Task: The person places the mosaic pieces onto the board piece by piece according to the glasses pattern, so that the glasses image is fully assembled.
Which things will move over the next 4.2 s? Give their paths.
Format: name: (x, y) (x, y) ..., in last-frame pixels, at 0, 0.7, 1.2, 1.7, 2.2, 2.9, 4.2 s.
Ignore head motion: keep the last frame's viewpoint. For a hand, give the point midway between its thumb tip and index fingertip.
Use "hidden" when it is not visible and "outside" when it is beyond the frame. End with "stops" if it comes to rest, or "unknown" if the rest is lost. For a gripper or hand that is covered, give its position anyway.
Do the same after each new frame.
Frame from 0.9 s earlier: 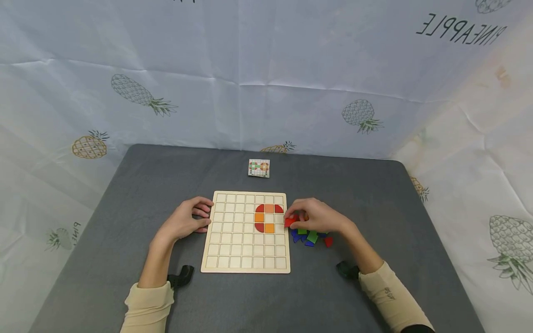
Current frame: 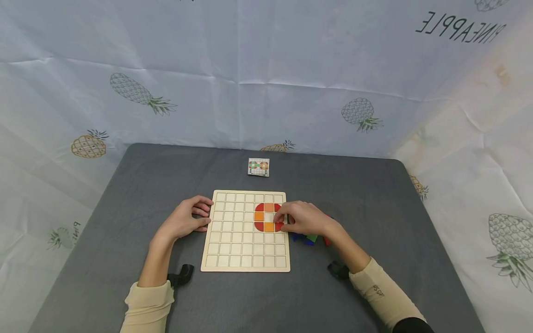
orange square tile: hidden hidden (308, 215) (307, 211) (307, 210) (289, 216) (278, 216)
right hand: (277, 229) (296, 219) (308, 218) (307, 214) (307, 213) (289, 220) (289, 221)

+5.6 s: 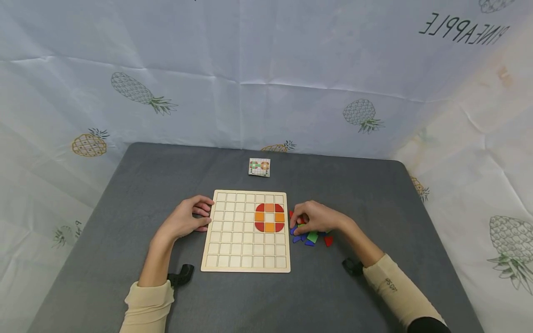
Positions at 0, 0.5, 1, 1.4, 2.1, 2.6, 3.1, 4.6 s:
blue semicircle tile: (294, 229) (292, 229) (283, 235) (280, 240) stops
blue semicircle tile: (297, 239) (297, 239) hidden hidden hidden hidden (297, 239) (284, 244)
right hand: (293, 234) (291, 234) (283, 240) (279, 243) (279, 240) (280, 240) (296, 243) (284, 250)

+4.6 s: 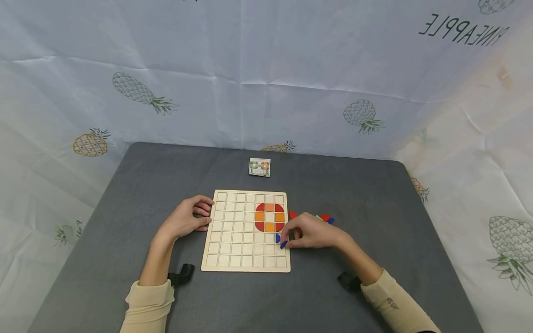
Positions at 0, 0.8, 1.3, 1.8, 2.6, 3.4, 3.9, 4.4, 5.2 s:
blue semicircle tile: hidden hidden hidden hidden (304, 237) (300, 235) (283, 242) (272, 260) (271, 260)
right hand: (284, 249) (281, 254) (281, 252) (292, 239) (305, 241) (301, 239) (284, 248) (271, 265) (274, 262)

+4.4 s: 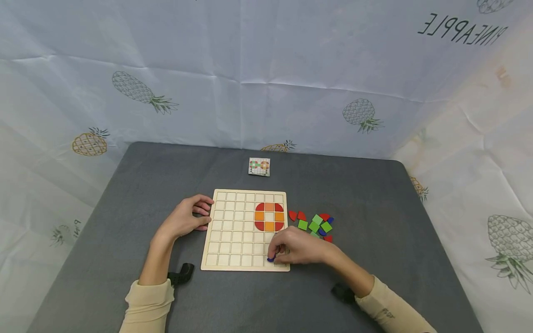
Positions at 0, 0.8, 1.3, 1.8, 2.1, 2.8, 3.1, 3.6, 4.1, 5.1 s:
green square tile: (302, 225) (302, 225) (302, 225) (303, 225) (302, 223) (293, 219) (276, 215) (253, 214) stops
right hand: (271, 265) (274, 261) (298, 234) (302, 229) (303, 228) (292, 224) (274, 221) (251, 218) (247, 219) (311, 220)

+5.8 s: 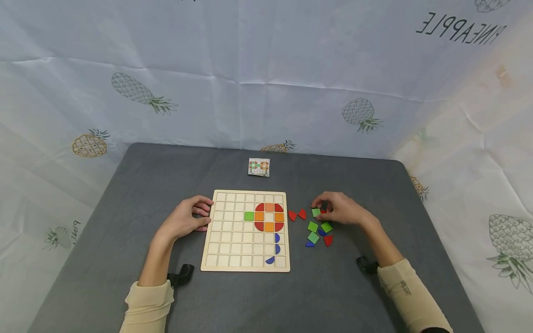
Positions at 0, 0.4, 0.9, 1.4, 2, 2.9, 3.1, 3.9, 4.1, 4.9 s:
light green square tile: (316, 212) (314, 211) (289, 210) (254, 214) (238, 215) stops
right hand: (316, 215) (314, 214) (288, 214) (252, 219) (236, 220) (261, 215) (276, 216) (312, 230) (314, 231) (305, 219)

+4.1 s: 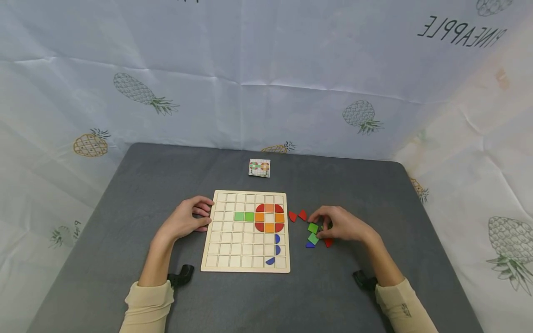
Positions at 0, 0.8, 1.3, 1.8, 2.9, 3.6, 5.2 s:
red quarter-circle tile: (303, 216) (303, 216) (302, 214) (283, 208) (241, 207) stops
right hand: (314, 233) (305, 220) (304, 218) (284, 212) (238, 209) (254, 206) (312, 227)

